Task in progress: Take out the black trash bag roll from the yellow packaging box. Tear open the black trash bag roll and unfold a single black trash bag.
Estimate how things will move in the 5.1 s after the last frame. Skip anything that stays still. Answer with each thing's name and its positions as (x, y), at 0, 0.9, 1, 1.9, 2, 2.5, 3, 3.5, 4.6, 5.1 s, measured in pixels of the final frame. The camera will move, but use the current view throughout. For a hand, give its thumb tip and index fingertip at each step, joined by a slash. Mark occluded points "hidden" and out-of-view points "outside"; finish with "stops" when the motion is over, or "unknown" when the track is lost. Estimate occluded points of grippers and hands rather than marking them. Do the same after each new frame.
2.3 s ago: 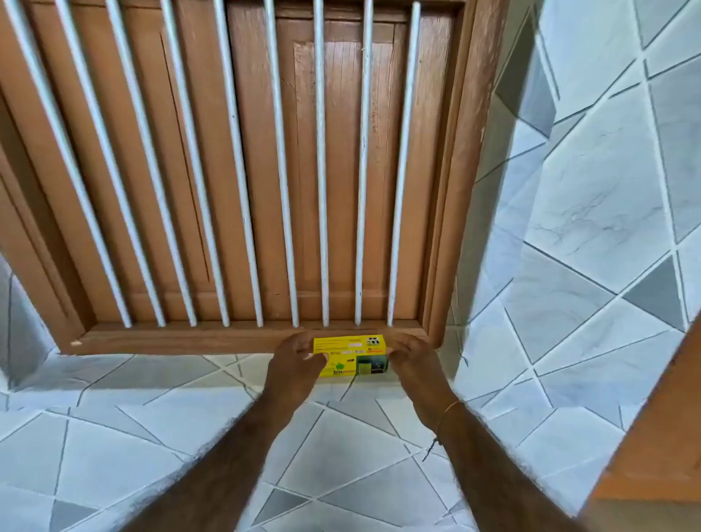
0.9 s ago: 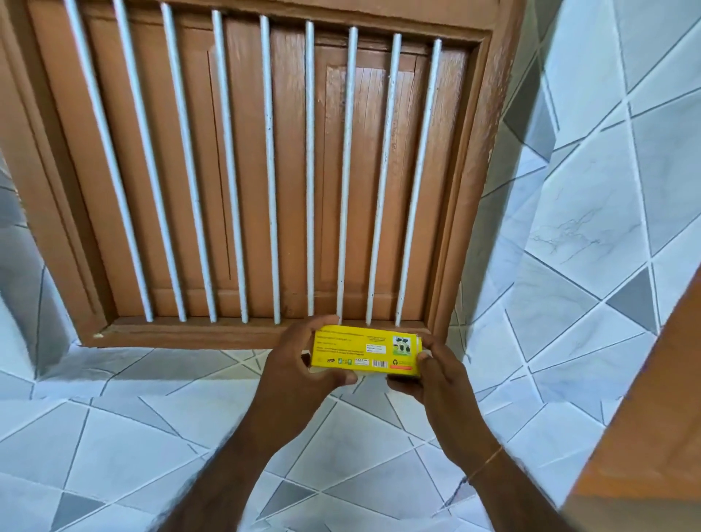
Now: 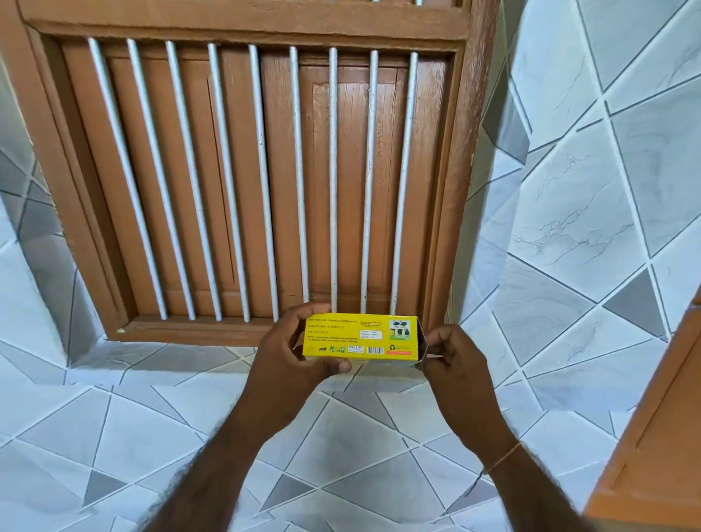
yellow packaging box: (361, 337) (374, 355) (381, 359) (328, 353) (326, 353) stops
black trash bag roll: hidden hidden (405, 405) (436, 383) (436, 387) (412, 388) (366, 399) (386, 448) outside outside
single black trash bag: hidden hidden hidden hidden hidden hidden hidden (352, 411) (360, 494) outside
left hand: (348, 369)/(331, 317) (364, 367)/(375, 308) (373, 362)/(391, 303) (319, 370)/(305, 341) (317, 367)/(304, 341) (406, 381)/(397, 356) (345, 375)/(352, 373) (342, 387)/(351, 383) (203, 446)/(218, 429) (219, 442)/(216, 398)
right hand: (420, 355)/(420, 351) (406, 370)/(384, 365) (400, 374)/(378, 366) (455, 380)/(451, 374) (455, 380)/(456, 375) (417, 374)/(428, 362) (382, 373)/(367, 367) (378, 418)/(359, 405) outside/(478, 478) (472, 508)/(445, 454)

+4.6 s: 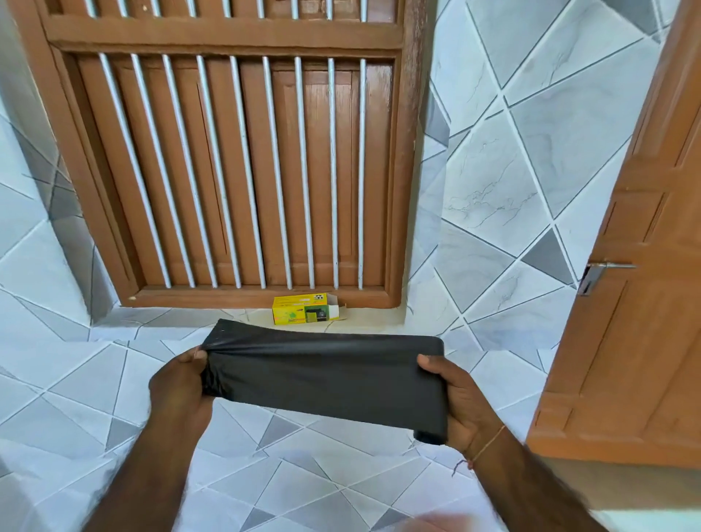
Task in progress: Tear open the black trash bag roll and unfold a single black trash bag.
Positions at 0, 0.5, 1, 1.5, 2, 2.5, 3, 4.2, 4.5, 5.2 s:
black trash bag roll: (432, 390) (403, 385) (410, 393) (402, 383) (411, 362) (393, 365) (394, 390) (413, 369) (383, 375) (335, 329)
single black trash bag: (312, 374) (280, 402) (317, 395) (287, 378) (245, 374) (290, 426) (323, 436) (269, 463) (245, 487) (282, 418)
left hand: (205, 356)/(215, 345) (215, 342)/(212, 314) (325, 342)/(321, 348) (278, 329)/(275, 339) (238, 331)/(230, 343) (342, 332)/(346, 321) (362, 346)/(355, 354) (264, 322)/(267, 334) (293, 356)/(290, 347) (325, 346)/(330, 337)
right hand: (417, 371)/(389, 356) (373, 360)/(365, 340) (378, 367)/(363, 342) (382, 357)/(361, 340) (385, 357)/(365, 338) (360, 365)/(343, 343) (362, 334)/(354, 331) (412, 308)/(414, 329) (382, 342)/(390, 345) (333, 314)/(332, 313)

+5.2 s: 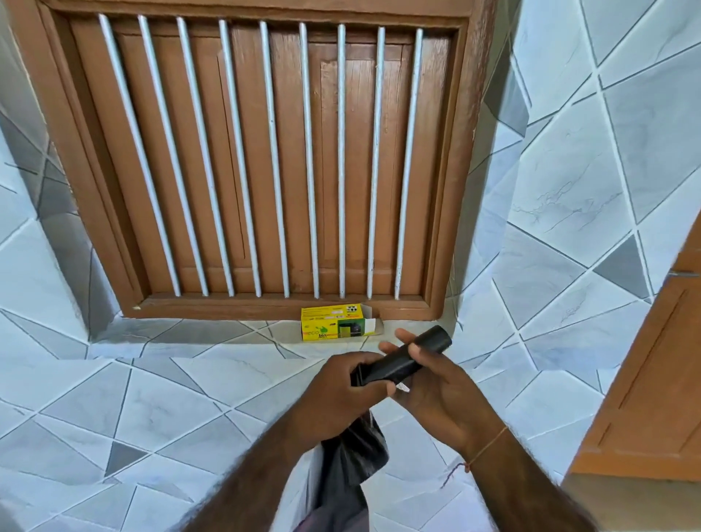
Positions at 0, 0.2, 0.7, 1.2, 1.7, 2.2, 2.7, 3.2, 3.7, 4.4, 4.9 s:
yellow packaging box: (332, 321) (332, 321) (347, 317) (328, 310) (324, 320) (351, 313) (362, 308) (365, 308) (361, 308) (359, 296) (378, 320)
black trash bag roll: (403, 359) (410, 325) (407, 300) (385, 295) (375, 301) (379, 295) hidden hidden hidden hidden hidden
single black trash bag: (347, 477) (349, 419) (378, 393) (342, 382) (307, 409) (329, 399) (361, 394) (351, 396) (349, 399) (346, 394) (314, 398)
left hand: (393, 381)/(397, 368) (394, 342)/(384, 329) (339, 323)/(345, 300) (338, 321)/(325, 293) (336, 334)/(319, 301) (370, 328)/(351, 293) (384, 327)/(362, 294) (383, 327)/(361, 291) (377, 321)/(358, 287) (370, 300)/(354, 281) (345, 307)/(322, 277)
right hand: (404, 343)/(391, 336) (412, 314)/(407, 309) (404, 290)/(410, 287) (378, 291)/(396, 276) (365, 297)/(390, 280) (381, 292)/(388, 277) (383, 303)/(398, 274) (378, 296)/(382, 285) (378, 296)/(377, 291) (361, 303)/(367, 281) (403, 307)/(402, 304)

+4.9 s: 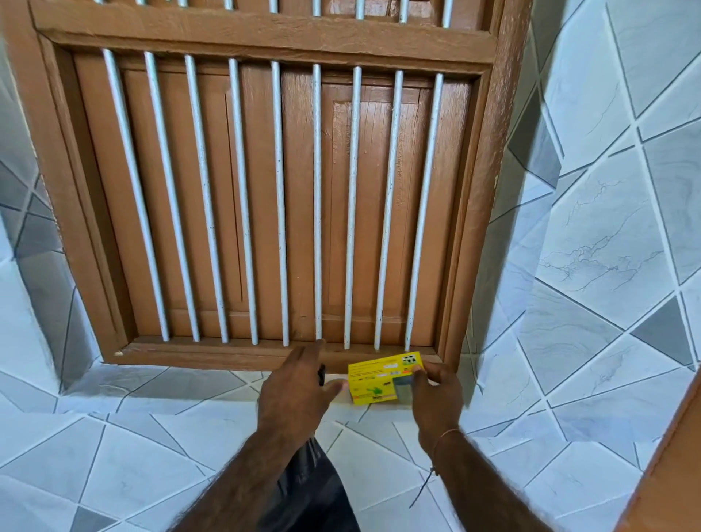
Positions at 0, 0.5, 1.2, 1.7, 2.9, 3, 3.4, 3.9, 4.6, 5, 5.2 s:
single black trash bag: (312, 494) (281, 489) outside outside hidden hidden hidden hidden hidden hidden hidden
left hand: (352, 374)/(326, 335) (312, 336)/(310, 333) (196, 303)/(208, 308) (247, 517)/(228, 474) unknown
right hand: (416, 368)/(415, 365) (379, 364)/(390, 361) outside outside unknown

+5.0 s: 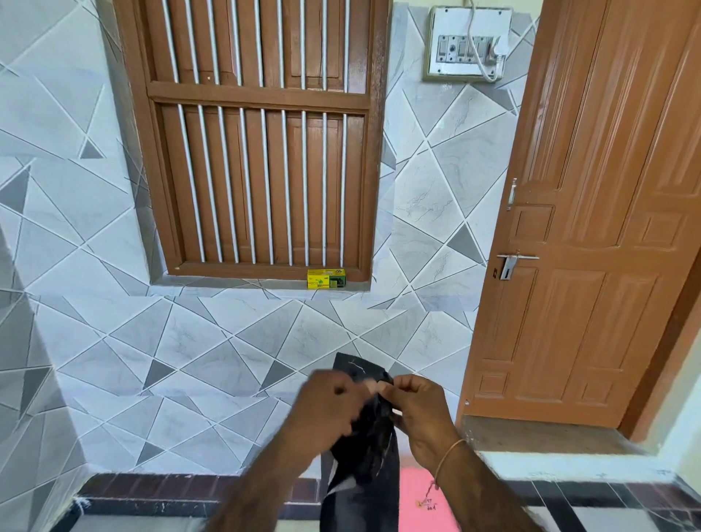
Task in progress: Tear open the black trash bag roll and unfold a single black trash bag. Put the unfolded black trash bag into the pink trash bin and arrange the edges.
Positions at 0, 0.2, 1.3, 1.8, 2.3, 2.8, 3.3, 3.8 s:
single black trash bag: (363, 455) (359, 464) (360, 413) (350, 421) (356, 434) (369, 434) (359, 486) (346, 465)
left hand: (376, 386)/(355, 410) (377, 393)/(372, 389) (297, 390)/(306, 389) (292, 381)/(299, 370) (281, 412)/(293, 393) (294, 377)/(301, 358) (275, 412)/(299, 414) (257, 437)/(254, 417)
right hand: (375, 387)/(383, 389) (367, 385)/(373, 388) (426, 396)/(412, 384) (434, 410)/(444, 369) (443, 402)/(429, 384) (479, 411)/(488, 384) (427, 409)/(424, 403) (415, 455)/(413, 442)

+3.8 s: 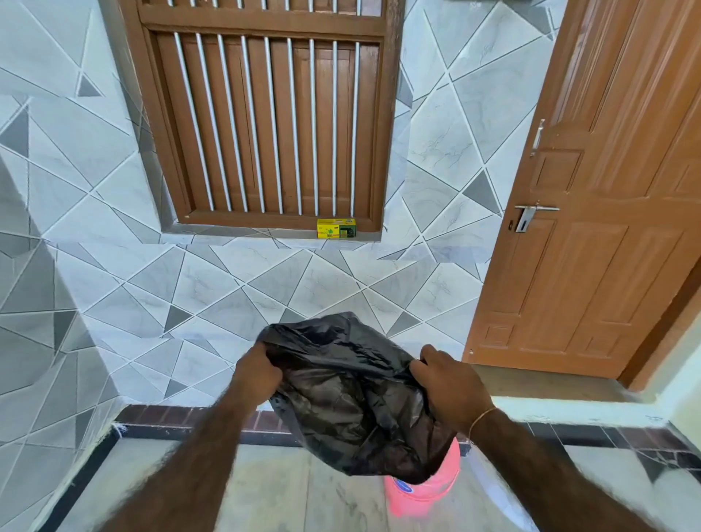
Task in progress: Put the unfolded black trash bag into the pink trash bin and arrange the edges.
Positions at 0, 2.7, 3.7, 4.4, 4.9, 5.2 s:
single black trash bag: (356, 397) (419, 445) (437, 439) (371, 334) (388, 339) (395, 339)
left hand: (272, 371)/(268, 354) (330, 421)/(335, 397) (372, 412)/(359, 384) (317, 328)/(309, 320) (330, 341)/(325, 328) (337, 343)/(332, 328)
right hand: (422, 390)/(420, 379) (504, 428)/(494, 417) (514, 427)/(512, 418) (434, 347)/(439, 346) (445, 357)/(450, 353) (450, 358)/(454, 357)

